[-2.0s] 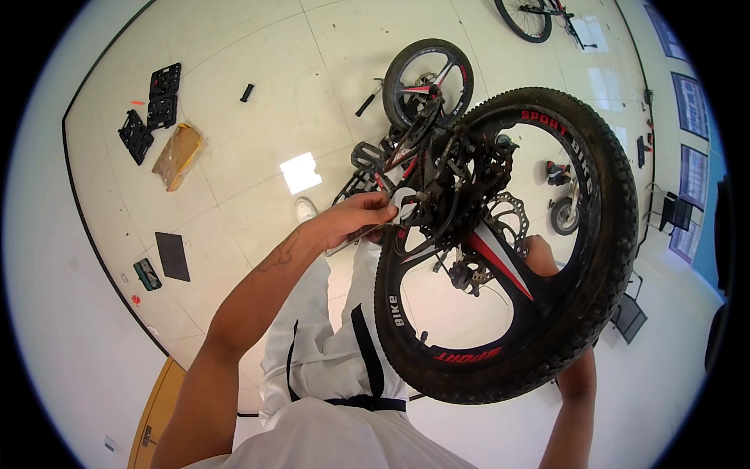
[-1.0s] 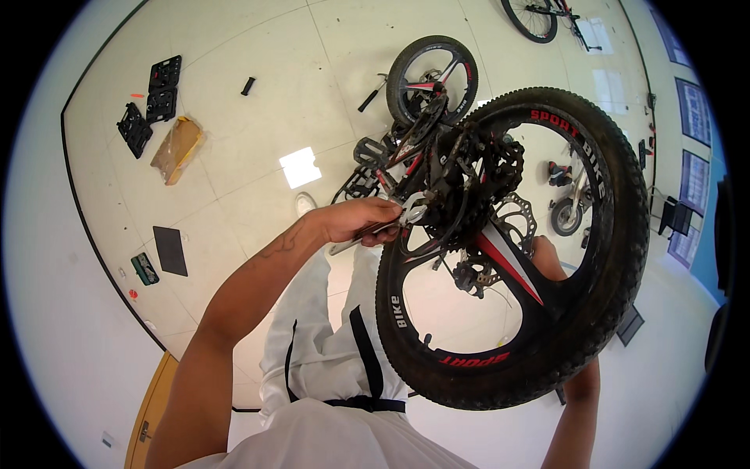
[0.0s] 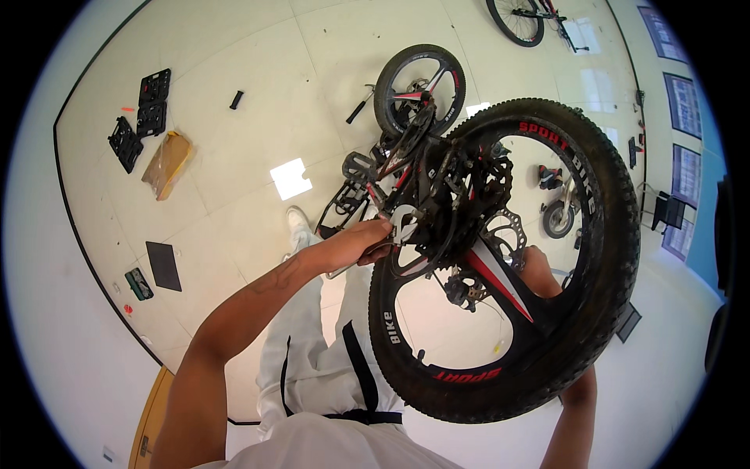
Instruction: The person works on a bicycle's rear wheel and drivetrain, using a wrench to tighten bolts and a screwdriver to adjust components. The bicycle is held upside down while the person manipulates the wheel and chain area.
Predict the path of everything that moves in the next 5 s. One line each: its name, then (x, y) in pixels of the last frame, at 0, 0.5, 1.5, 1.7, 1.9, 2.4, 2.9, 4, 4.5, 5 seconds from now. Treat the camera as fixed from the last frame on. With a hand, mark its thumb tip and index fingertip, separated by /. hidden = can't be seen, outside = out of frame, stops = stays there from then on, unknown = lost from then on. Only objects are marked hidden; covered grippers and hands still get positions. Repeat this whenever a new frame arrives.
silver adjustable wrench: (375, 243) (377, 227) (379, 246) (382, 249) (382, 249) (377, 252) (375, 249) (373, 254) (372, 247) (368, 245)
left hand: (390, 219)/(387, 249) (395, 222)/(391, 241) (402, 222)/(370, 261) (395, 222)/(381, 270) (391, 223)/(386, 265) (388, 213)/(375, 266) (387, 219)/(383, 263) stops

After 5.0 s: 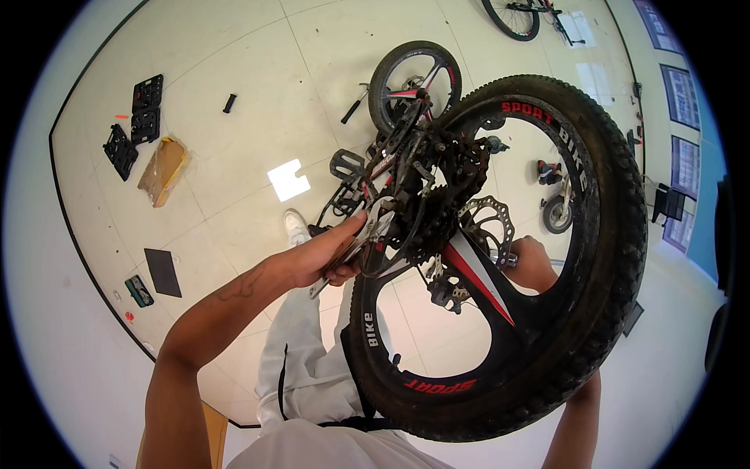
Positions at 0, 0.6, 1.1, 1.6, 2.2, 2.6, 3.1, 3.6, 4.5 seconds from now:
long chrome ratchet socket wrench: (527, 260) (528, 260) (528, 260) (529, 260) (525, 262) (524, 261) (523, 261) (511, 249) (511, 255)
left hand: (364, 215)/(367, 263) (364, 215)/(361, 261) (366, 218)/(359, 262) (367, 217)/(364, 257) (362, 221)/(355, 263) (363, 216)/(355, 264) (359, 217)/(353, 264) (349, 215)/(334, 260) (315, 221)/(345, 240)
right hand: (501, 262)/(508, 263) (502, 262)/(507, 264) (503, 262)/(508, 264) (502, 262)/(508, 263) (497, 262)/(502, 262) (499, 263)/(503, 263) (498, 265)/(504, 264) (497, 263)/(502, 260) (491, 254)/(494, 257)

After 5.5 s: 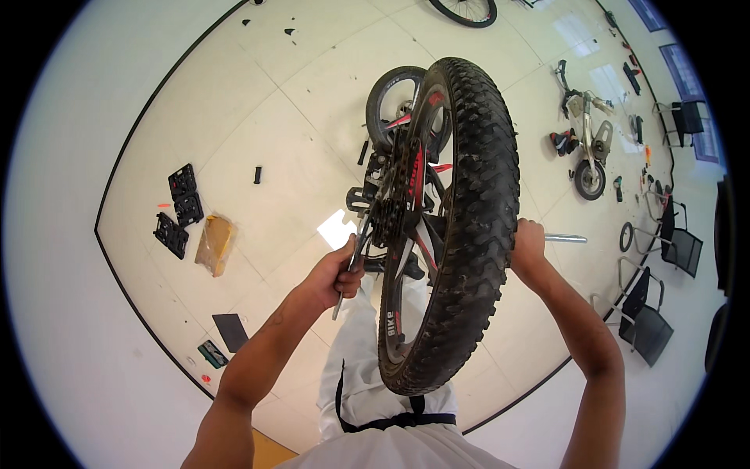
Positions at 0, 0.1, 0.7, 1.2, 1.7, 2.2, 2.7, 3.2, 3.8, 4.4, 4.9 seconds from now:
silver adjustable wrench: (354, 260) (355, 260) (356, 271) hidden hidden hidden hidden hidden hidden (340, 259) (343, 276)
long chrome ratchet socket wrench: (527, 236) (528, 236) (529, 240) (512, 238) (508, 235) (515, 243) (517, 240) (523, 236) (515, 247) stops
left hand: (351, 233)/(350, 270) (352, 233)/(350, 270) (355, 237)/(358, 269) (315, 280)/(335, 262) (303, 293)/(323, 275) (317, 283)/(337, 269) (325, 278)/(344, 269) (329, 279)/(346, 273) (326, 287)/(343, 285) (337, 276)/(338, 257) (331, 279)/(339, 259)
right hand: (504, 234)/(501, 233) (504, 235)/(502, 235) (507, 238)/(506, 238) (490, 236)/(493, 239) (472, 240)/(480, 226) (479, 245)/(493, 238) (478, 247)/(489, 229) (487, 243)/(485, 214) (480, 251)/(494, 241) (485, 246)/(492, 245) (485, 244)/(490, 243)

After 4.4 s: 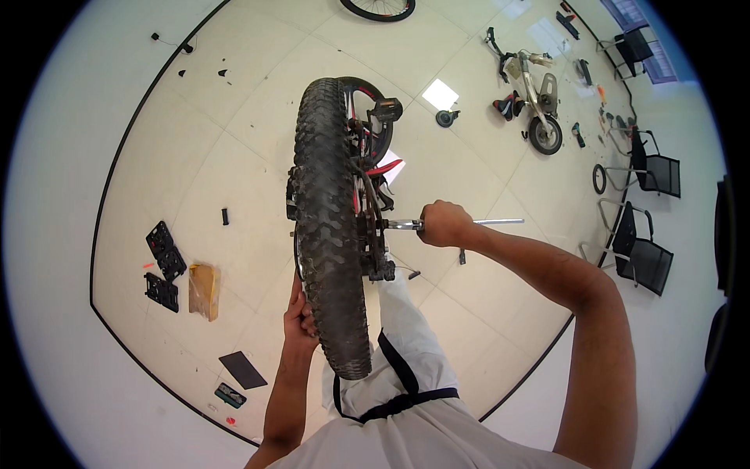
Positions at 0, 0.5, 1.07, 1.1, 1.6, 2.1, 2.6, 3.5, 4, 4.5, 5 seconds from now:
silver adjustable wrench: (300, 276) (298, 290) (277, 273) (279, 276) (283, 270) (270, 261) (255, 251) (250, 268) (309, 282) (333, 278) (303, 271)
long chrome ratchet socket wrench: (455, 223) (453, 221) (454, 221) (456, 222) (477, 217) (483, 218) (490, 217) (461, 214) (464, 212) (471, 210) (466, 216)
left hand: (300, 291)/(300, 274) (288, 295)/(292, 276) (269, 281)/(279, 261) (272, 286)/(278, 264) (312, 293)/(299, 294) (251, 203)/(269, 239) (223, 241)/(249, 268) (231, 321)/(263, 320) (331, 349)/(321, 343) (361, 355)/(341, 346) (325, 330)/(323, 336)
right hand: (426, 230)/(435, 227) (426, 228)/(433, 226) (428, 228)/(433, 229) (428, 228)/(434, 229) (432, 227)/(437, 225) (437, 235)/(443, 229) (435, 228)/(439, 223) (446, 229)/(453, 225) stops

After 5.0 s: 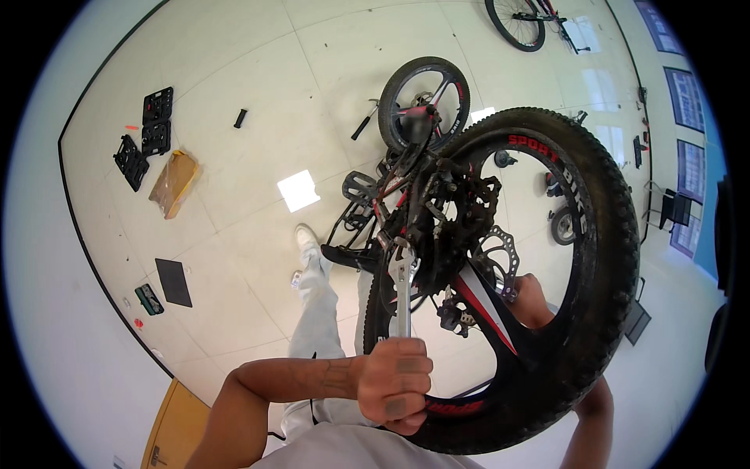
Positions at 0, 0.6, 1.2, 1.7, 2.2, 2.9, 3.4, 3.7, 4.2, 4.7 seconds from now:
silver adjustable wrench: (403, 305) (374, 208) (394, 310) (401, 317) (401, 308) (405, 299) (418, 290) (433, 263) (382, 295) (403, 320)
left hand: (424, 404)/(402, 398) (329, 92)/(314, 119) (402, 409)/(384, 396) (413, 420)/(381, 404) (410, 405)/(390, 390) (416, 398)/(402, 383) (432, 361)/(419, 370) (381, 183)/(373, 247) (315, 355)/(324, 357) (424, 413)/(399, 400)

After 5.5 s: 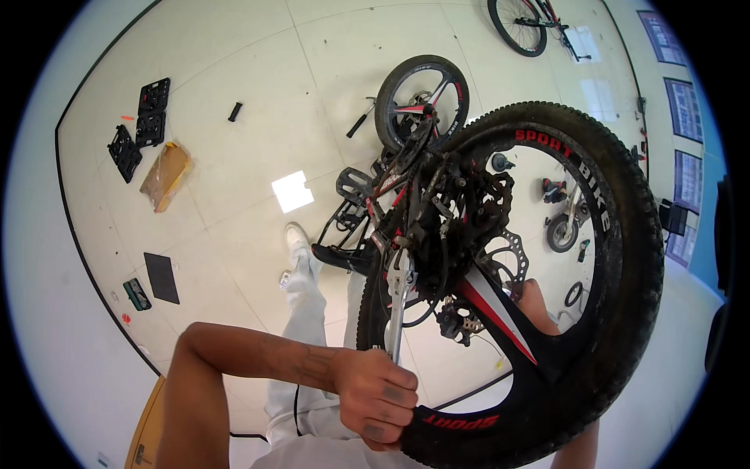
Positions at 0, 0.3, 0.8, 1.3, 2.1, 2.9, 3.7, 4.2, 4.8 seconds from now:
silver adjustable wrench: (396, 317) (400, 315) (392, 315) (394, 318) (226, 380) (221, 423) (235, 446) (245, 404) (232, 441)
long chrome ratchet socket wrench: (524, 293) (524, 293) (519, 296) (507, 301) (506, 296) (506, 285) (506, 284) (511, 280) hidden
left hand: (404, 438)/(378, 416) (416, 437)/(384, 414) (405, 435)/(382, 409) (405, 419)/(380, 405) (117, 401)/(151, 428) (160, 407)/(161, 409) (213, 457)/(230, 436) (222, 425)/(231, 411) (206, 436)/(213, 416)
right hand: (501, 300)/(507, 300) (500, 300)/(504, 298) (494, 296)/(497, 291) (493, 300)/(495, 298) (483, 292)/(484, 291) (482, 281)/(484, 277) (479, 276)/(483, 272) (489, 271)/(495, 268) (490, 262)/(496, 261)

